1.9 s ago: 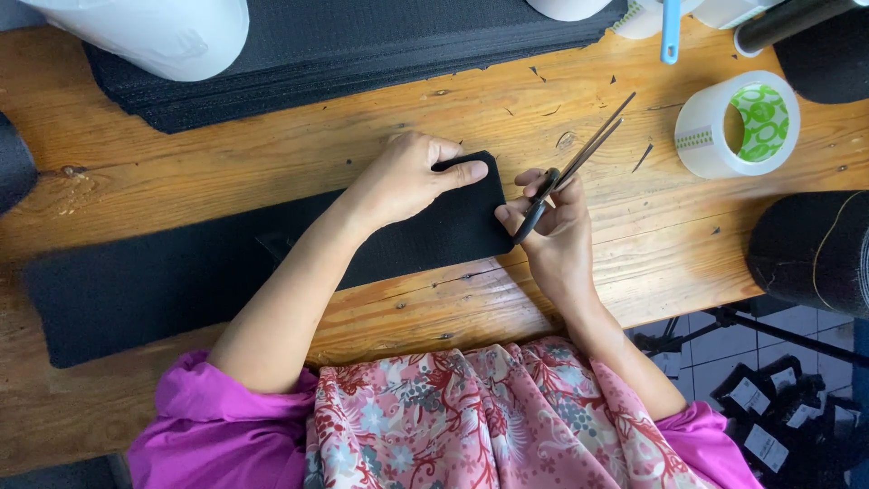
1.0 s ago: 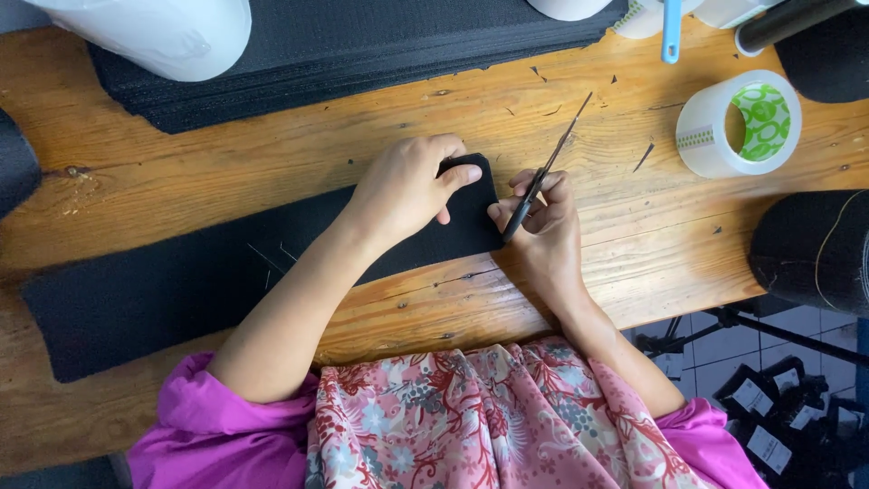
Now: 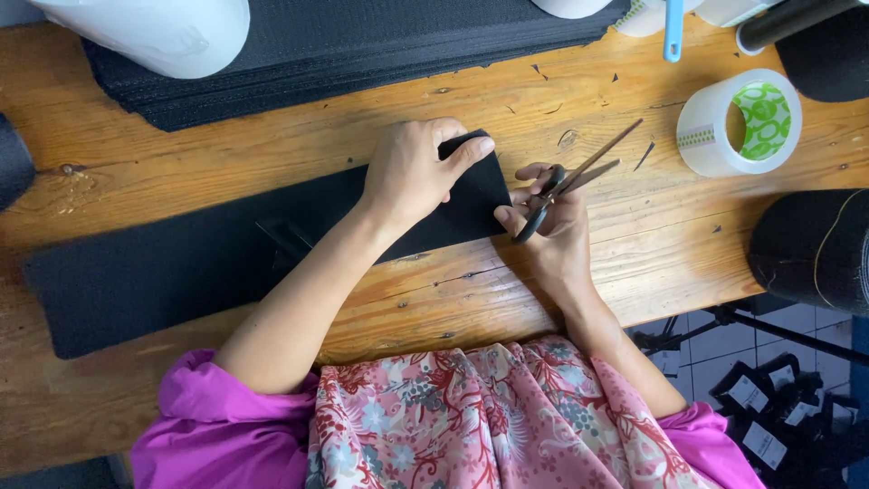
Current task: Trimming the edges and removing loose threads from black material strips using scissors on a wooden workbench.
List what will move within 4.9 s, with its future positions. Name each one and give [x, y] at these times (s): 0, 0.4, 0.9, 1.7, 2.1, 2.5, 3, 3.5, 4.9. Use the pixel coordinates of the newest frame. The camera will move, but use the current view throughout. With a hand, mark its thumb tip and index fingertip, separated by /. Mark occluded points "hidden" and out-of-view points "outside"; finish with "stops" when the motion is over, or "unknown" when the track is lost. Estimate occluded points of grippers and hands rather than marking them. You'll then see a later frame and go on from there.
black-handled scissors: [563, 186] [555, 183] [556, 233] [533, 252] [531, 252] [526, 250] [522, 249] [522, 249] [541, 182]
right hand: [495, 207]/[528, 187] [503, 210]/[542, 193] [535, 277]/[537, 273] [527, 295]/[530, 313] [527, 295]/[536, 311] [528, 294]/[527, 312] [525, 292]/[528, 311] [523, 293]/[529, 307] [545, 223]/[566, 233]

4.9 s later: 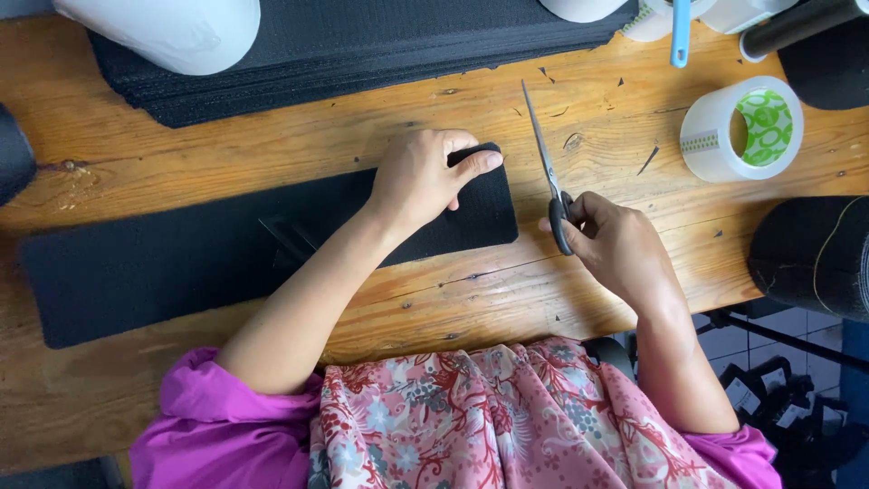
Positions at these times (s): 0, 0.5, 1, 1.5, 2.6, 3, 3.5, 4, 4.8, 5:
black-handled scissors: [553, 183] [545, 163] [550, 154] [601, 208] stops
black strip with logo cutout: [272, 240] [275, 239] [276, 242] [281, 236] [321, 190] [332, 185] [326, 194] [333, 186] [345, 187] [346, 184]
plain black fabric strip: hidden hidden hidden hidden hidden hidden hidden [427, 193] [388, 215] [391, 231]
left hand: [494, 153]/[478, 154] [492, 153]/[479, 159] [493, 148]/[480, 156] [484, 132]/[474, 76] [307, 202]/[283, 138] [313, 194]/[288, 133] [304, 192]/[273, 122] [323, 225]/[320, 160] [323, 215]/[316, 156] [324, 215]/[318, 162]
right hand: [551, 224]/[572, 235] [562, 205]/[590, 183] [558, 172]/[573, 149] [496, 158]/[516, 170] [520, 123]/[546, 119] [531, 116]/[563, 82] [522, 109]/[537, 107] [563, 142]/[536, 99] [568, 135]/[570, 128] [585, 155]/[577, 159]

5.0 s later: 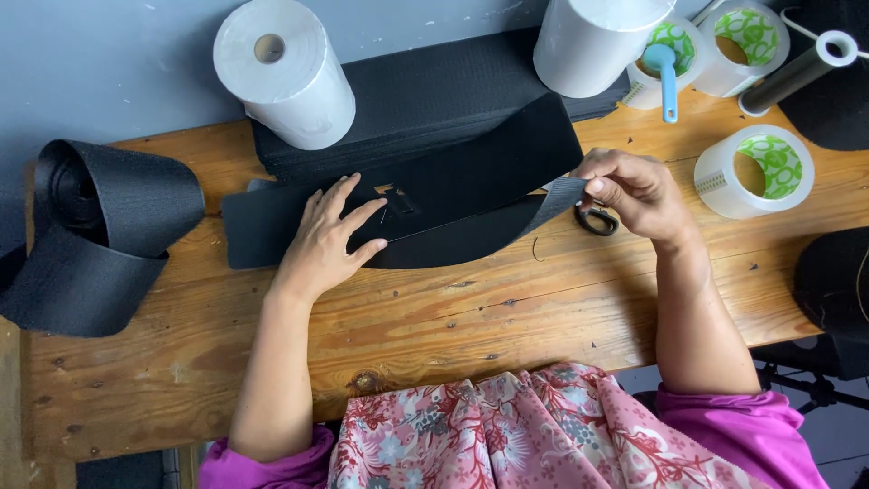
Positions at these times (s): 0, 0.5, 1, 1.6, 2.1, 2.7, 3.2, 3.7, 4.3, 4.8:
black strip with logo cutout: [401, 200] [394, 194] [351, 209] stops
plain black fabric strip: [434, 250] [436, 230] [409, 231] [389, 250] [395, 237] [377, 247] [374, 251] stops
left hand: [386, 242]/[383, 203] [423, 303]/[418, 234] [359, 246]/[341, 239] [288, 256]/[260, 270] [457, 223]/[440, 178] [437, 200]/[428, 177] [443, 209]/[441, 185] stops
right hand: [583, 184]/[579, 189] [601, 160]/[590, 161] [587, 150]/[577, 148] [557, 186]/[562, 188] [553, 186]/[547, 178] [541, 267]/[529, 239] [474, 223]/[475, 203] [475, 177]/[469, 178] [462, 205]/[467, 188] [468, 202]/[474, 192]

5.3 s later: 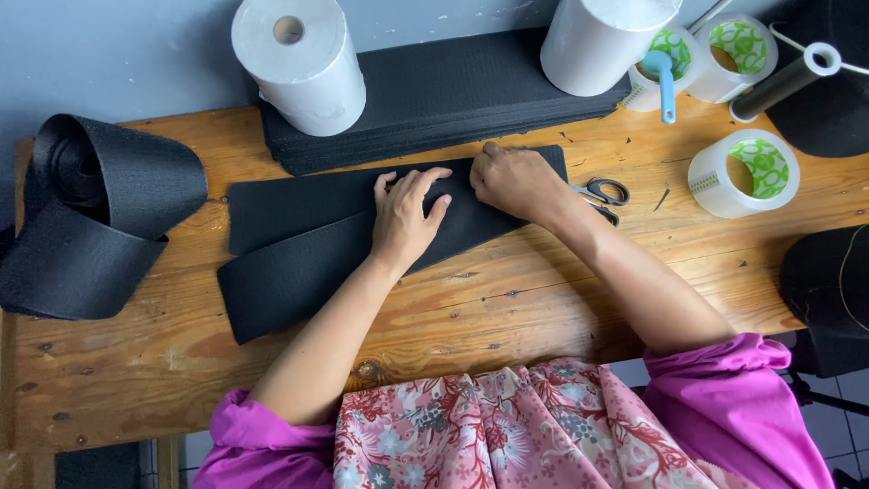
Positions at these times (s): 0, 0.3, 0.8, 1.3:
right hand: [477, 178]/[488, 175] [532, 235]/[534, 229] [574, 252]/[560, 231] [576, 158]/[577, 126]

